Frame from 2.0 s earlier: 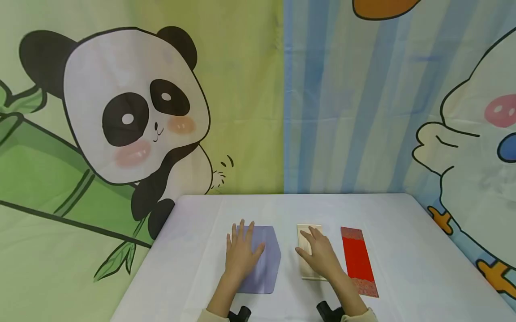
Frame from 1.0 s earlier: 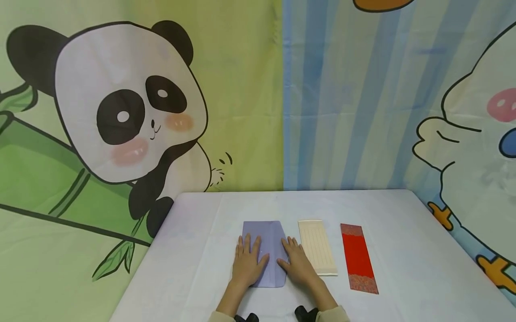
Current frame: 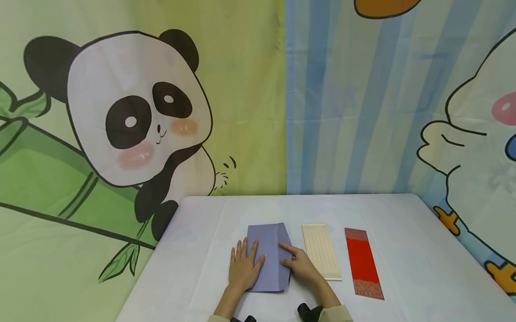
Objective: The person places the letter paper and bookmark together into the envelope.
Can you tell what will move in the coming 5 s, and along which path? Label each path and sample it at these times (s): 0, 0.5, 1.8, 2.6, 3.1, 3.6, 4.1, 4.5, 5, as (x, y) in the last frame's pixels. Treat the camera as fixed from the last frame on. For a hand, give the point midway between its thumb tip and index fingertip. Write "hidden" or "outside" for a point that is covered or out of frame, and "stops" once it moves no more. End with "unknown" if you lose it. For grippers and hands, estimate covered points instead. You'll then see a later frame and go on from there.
cream folded letter paper: (321, 251) (321, 251) (321, 251) (321, 251) (319, 251) (315, 252) (308, 250) (290, 255) (284, 258)
left hand: (258, 250) (261, 248) (269, 243) (264, 246) stops
right hand: (278, 253) (280, 253) (279, 254) (305, 242) (317, 247) (317, 247) (308, 244) (291, 249) (283, 253)

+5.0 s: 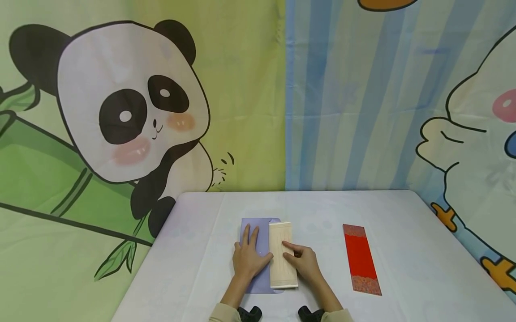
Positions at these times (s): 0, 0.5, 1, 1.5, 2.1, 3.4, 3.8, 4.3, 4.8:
cream folded letter paper: (283, 255) (280, 255) (274, 254) (274, 255) (272, 254) hidden hidden hidden hidden
right hand: (281, 250) (282, 257) (272, 257) (272, 258) (271, 262) (268, 261) (317, 242) (354, 249) (352, 248)

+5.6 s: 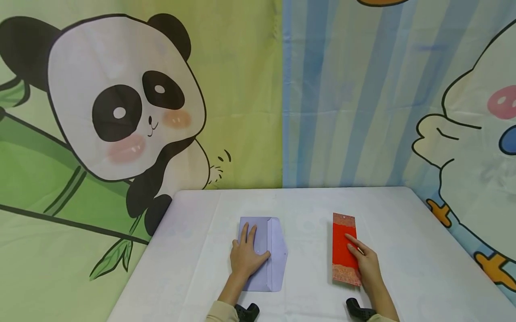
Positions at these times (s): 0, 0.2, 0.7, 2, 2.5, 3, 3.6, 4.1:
red bookmark: (345, 250) (335, 248) (306, 247) (277, 254) (276, 254) stops
right hand: (346, 239) (337, 241) (306, 241) (275, 249) (273, 248) (270, 248) stops

